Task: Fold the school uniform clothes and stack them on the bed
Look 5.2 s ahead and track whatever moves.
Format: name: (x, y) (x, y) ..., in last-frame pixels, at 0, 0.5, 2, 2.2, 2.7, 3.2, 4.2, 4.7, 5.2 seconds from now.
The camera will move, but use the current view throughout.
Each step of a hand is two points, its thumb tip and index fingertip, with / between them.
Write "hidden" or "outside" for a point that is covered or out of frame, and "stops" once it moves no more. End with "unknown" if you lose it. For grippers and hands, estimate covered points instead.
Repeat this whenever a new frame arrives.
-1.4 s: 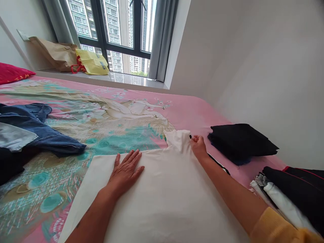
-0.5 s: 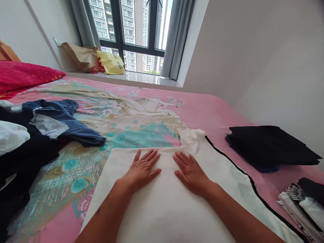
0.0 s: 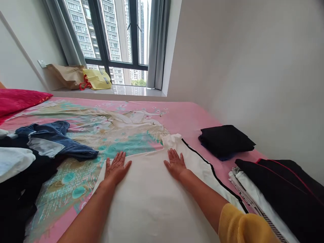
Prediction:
white T-shirt with black stripes: (154, 189) (154, 189) (154, 189) (156, 194) (160, 196) (160, 201) (164, 238) (166, 210) (162, 217)
left hand: (129, 162)/(125, 153) (106, 183)/(105, 171) outside outside unknown
right hand: (166, 161)/(169, 151) (209, 168)/(209, 160) outside outside outside outside unknown

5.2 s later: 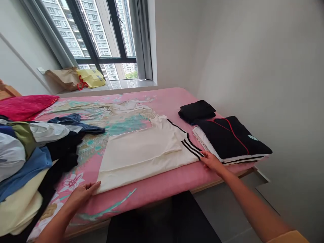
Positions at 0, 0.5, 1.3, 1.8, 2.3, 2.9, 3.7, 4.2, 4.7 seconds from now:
white T-shirt with black stripes: (147, 154) (147, 153) (146, 163) (146, 163) (146, 163) (146, 160) stops
left hand: (104, 181)/(97, 188) (102, 188)/(98, 193) (127, 206)/(130, 193) (114, 201)/(106, 188) (126, 186)/(124, 175) (173, 155)/(175, 149) (170, 149)/(170, 147) (153, 167)/(159, 168) (162, 158)/(162, 160)
right hand: (200, 157)/(200, 153) (199, 157)/(199, 155) (185, 186)/(180, 174) (200, 178)/(201, 165) (190, 167)/(186, 166) (190, 167)/(186, 167) (177, 179)/(170, 169) unknown

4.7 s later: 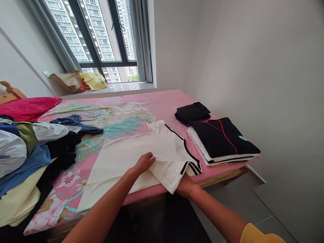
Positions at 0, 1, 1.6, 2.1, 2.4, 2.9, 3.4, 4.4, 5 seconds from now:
left hand: (154, 157)/(154, 160) (156, 151)/(155, 149) (157, 149)/(154, 148) (155, 147)/(152, 147) (153, 149)/(152, 147) (166, 160)/(161, 149) (168, 163)/(167, 153) (160, 144)/(162, 141) (169, 152)/(167, 144)
right hand: (167, 179)/(163, 165) (171, 176)/(170, 165) (172, 177)/(174, 164) (173, 177)/(177, 164) (175, 177)/(177, 164) (170, 174)/(176, 160) (178, 168)/(176, 157) (178, 144)/(177, 140) (170, 147)/(172, 140)

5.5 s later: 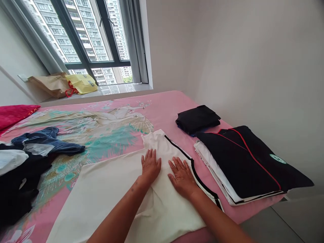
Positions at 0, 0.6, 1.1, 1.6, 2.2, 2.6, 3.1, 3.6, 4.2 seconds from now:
white T-shirt with black stripes: (137, 192) (137, 192) (134, 196) (138, 193) (138, 201) (141, 215) (143, 206) (145, 208) (145, 208)
left hand: (159, 159)/(156, 150) (151, 140)/(146, 143) (98, 166)/(98, 167) (88, 172)/(92, 169) (74, 179)/(80, 178) (54, 220)/(64, 217) (54, 238)/(65, 231) (75, 217)/(89, 201) (78, 224)/(81, 200)
right hand: (169, 173)/(169, 161) (169, 173)/(169, 160) (159, 166)/(156, 159) (154, 142)/(150, 135) (158, 141)/(158, 137) (176, 177)/(170, 175) (183, 206)/(174, 202) (128, 200)/(127, 192) (148, 188)/(149, 172)

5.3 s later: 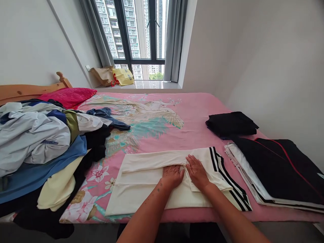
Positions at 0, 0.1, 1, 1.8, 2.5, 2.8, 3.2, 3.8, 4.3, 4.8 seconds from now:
white T-shirt with black stripes: (175, 181) (175, 181) (175, 181) (169, 177) (175, 175) (175, 175) (173, 177) stops
left hand: (183, 171)/(182, 162) (177, 169)/(177, 162) (147, 165)/(148, 157) (195, 188)/(202, 180) (193, 183)/(201, 185) (204, 170)/(207, 165) (201, 164)/(198, 155) (198, 159)/(192, 149) (186, 173)/(182, 159) (110, 190)/(109, 179)
right hand: (187, 164)/(186, 158) (187, 166)/(186, 158) (185, 158)/(183, 152) (241, 195)/(240, 181) (243, 188)/(235, 187) (228, 165)/(223, 158) (208, 159)/(205, 152) (207, 148)/(210, 142) (205, 164)/(208, 153) (175, 173)/(177, 160)

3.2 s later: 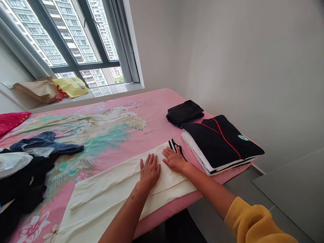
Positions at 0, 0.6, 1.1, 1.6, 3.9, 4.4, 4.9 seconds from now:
white T-shirt with black stripes: (131, 191) (131, 191) (131, 191) (131, 191) (162, 173) stops
left hand: (159, 166)/(157, 157) (158, 161)/(152, 152) (145, 182)/(141, 167) outside/(49, 234) (179, 163)/(173, 156) unknown
right hand: (164, 158)/(163, 151) (165, 146)/(168, 139) (165, 163)/(167, 151) (134, 187)/(136, 171) unknown

